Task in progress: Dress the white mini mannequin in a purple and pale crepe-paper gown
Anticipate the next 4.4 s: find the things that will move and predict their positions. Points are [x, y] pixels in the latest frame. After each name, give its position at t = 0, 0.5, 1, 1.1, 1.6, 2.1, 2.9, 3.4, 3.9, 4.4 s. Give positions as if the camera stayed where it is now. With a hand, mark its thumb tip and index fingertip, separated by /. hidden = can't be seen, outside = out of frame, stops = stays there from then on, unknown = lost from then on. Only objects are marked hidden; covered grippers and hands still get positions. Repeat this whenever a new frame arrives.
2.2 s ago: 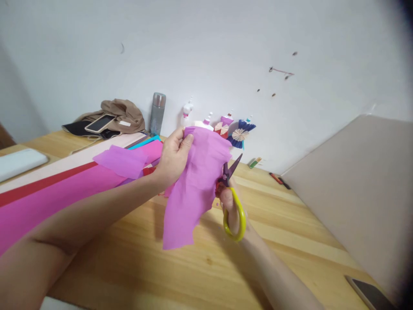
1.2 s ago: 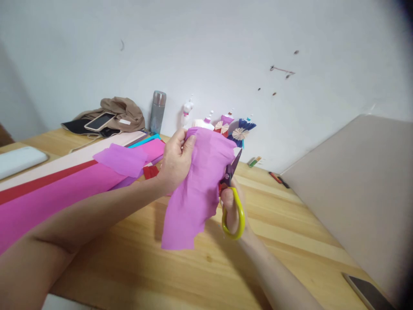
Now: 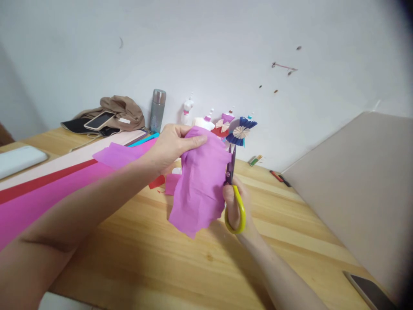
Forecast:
purple crepe paper piece: [201, 181] [199, 197] [201, 198] [200, 196] [200, 197] [200, 198] [198, 199] [198, 207] stops
left hand: [209, 138]/[208, 141] [208, 137]/[209, 133] [208, 138]/[209, 134] [207, 137]/[210, 133] [208, 139]/[213, 133] [208, 141]/[215, 136] [209, 141]/[215, 136] [208, 142]/[211, 137] [212, 146]/[214, 142] [210, 153]/[214, 150]
right hand: [220, 183]/[212, 182] [225, 185]/[210, 174] [223, 187]/[211, 170] [223, 185]/[210, 170] [225, 187]/[209, 169] [224, 187]/[209, 171] [219, 183]/[210, 184] [223, 186]/[216, 167] stops

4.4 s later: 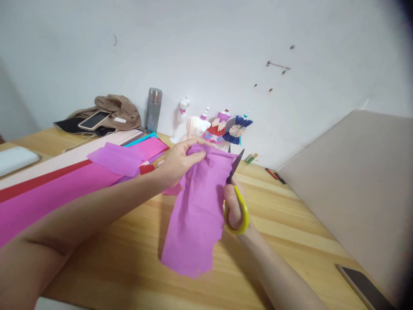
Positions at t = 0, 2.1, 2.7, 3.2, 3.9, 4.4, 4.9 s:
purple crepe paper piece: [198, 208] [200, 199] [205, 180] [207, 187] [212, 173] [193, 209] [198, 195]
yellow and red handled scissors: [234, 193] hidden [204, 221] stops
left hand: [208, 153]/[212, 149] [205, 141]/[207, 134] [198, 138]/[200, 133] [203, 147]/[206, 144] [203, 143]/[206, 158] [216, 171]/[207, 176] [218, 176]/[210, 177]
right hand: [224, 182]/[213, 167] [212, 201]/[214, 199] [212, 181]/[214, 184] [215, 156]/[215, 160] [232, 151]/[235, 153] [234, 158]/[240, 134] [234, 153]/[235, 160]

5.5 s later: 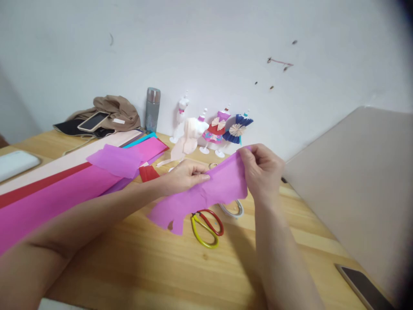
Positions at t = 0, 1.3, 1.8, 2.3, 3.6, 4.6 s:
purple crepe paper piece: [205, 191] [215, 142] [206, 141] [205, 141] [203, 144] [204, 140]
left hand: [211, 178]/[207, 185] [203, 143]/[201, 153] [193, 143]/[194, 149] [189, 142]/[191, 147] [193, 140]/[191, 148] [193, 139]/[189, 147]
right hand: [242, 149]/[240, 157] [217, 110]/[218, 118] [210, 112]/[212, 118] [208, 113]/[211, 120] [198, 125]/[201, 127] [208, 110]/[214, 118]

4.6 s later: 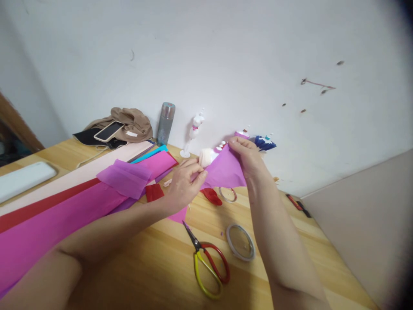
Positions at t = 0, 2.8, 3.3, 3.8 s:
left hand: [206, 172]/[200, 181] [213, 171]/[206, 180] [214, 172]/[207, 181] [213, 171]/[209, 180]

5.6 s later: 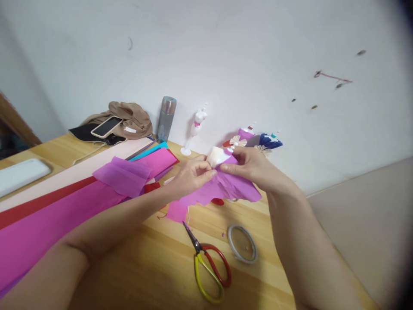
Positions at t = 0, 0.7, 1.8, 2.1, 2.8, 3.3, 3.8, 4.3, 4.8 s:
left hand: [217, 172]/[210, 180] [217, 174]/[211, 181] [210, 170]/[210, 150] [218, 175]/[219, 159] [217, 173]/[215, 167] [218, 172]/[217, 165] [216, 172]/[214, 165] [216, 173]/[215, 166] [217, 174]/[218, 165]
right hand: [217, 166]/[221, 160] [212, 167]/[232, 167] [209, 169]/[228, 167] [207, 169]/[230, 168] unknown

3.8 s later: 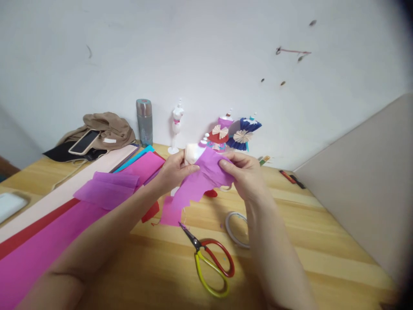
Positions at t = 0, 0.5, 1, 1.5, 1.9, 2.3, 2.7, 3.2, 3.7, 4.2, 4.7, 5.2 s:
purple crepe paper piece: [200, 179] [199, 179] [199, 179] [200, 179] [200, 180] [199, 178] [199, 177] [199, 179] [198, 178] [196, 175] [192, 173] [192, 178]
white mini mannequin with pale crepe paper: [195, 156] [194, 156] [193, 157] [194, 158] [193, 158] [193, 158] [192, 157] [192, 156] [191, 156] [189, 154] stops
left hand: [198, 167]/[196, 161] [197, 169]/[197, 162] [198, 170]/[199, 161] [199, 171]/[200, 161] [200, 173]/[199, 161] [200, 172]/[199, 161] [198, 170]/[197, 161] [198, 171]/[197, 162] [197, 170]/[196, 162] [195, 166]/[193, 160] [191, 162]/[188, 158] [192, 163]/[191, 159]
right hand: [217, 162]/[219, 161] [212, 161]/[214, 157] [212, 160]/[213, 160] [213, 158]/[214, 160] [213, 156]/[213, 158] [213, 160]/[213, 159] [215, 165]/[213, 158] [215, 160]/[212, 156] [211, 159]/[212, 157] [210, 174]/[213, 178] [201, 167]/[204, 173] [197, 167]/[201, 170]

